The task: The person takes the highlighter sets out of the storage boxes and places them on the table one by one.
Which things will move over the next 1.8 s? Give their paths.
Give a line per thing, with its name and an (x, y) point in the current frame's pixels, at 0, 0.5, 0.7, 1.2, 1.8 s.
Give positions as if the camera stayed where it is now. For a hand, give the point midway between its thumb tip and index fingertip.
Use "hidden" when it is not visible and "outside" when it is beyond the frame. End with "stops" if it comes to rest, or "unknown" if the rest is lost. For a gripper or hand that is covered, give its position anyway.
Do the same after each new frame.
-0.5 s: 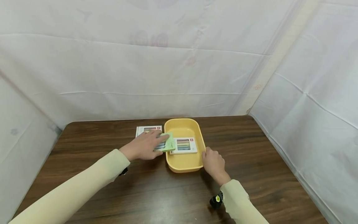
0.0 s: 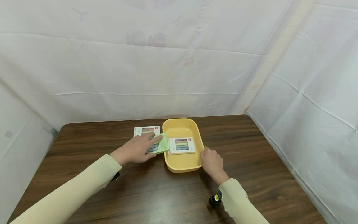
green panda highlighter set: (155, 145) (152, 146) (151, 146) (148, 150) (149, 154)
left hand: (154, 146) (152, 147) (151, 147) (149, 151) (150, 156)

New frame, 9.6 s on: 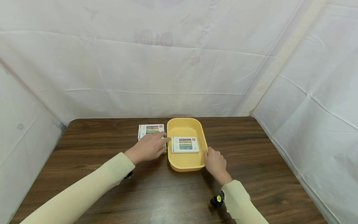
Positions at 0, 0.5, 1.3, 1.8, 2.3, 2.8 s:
left hand: (163, 144) (166, 144) (170, 145) (173, 145) (175, 145) (176, 144)

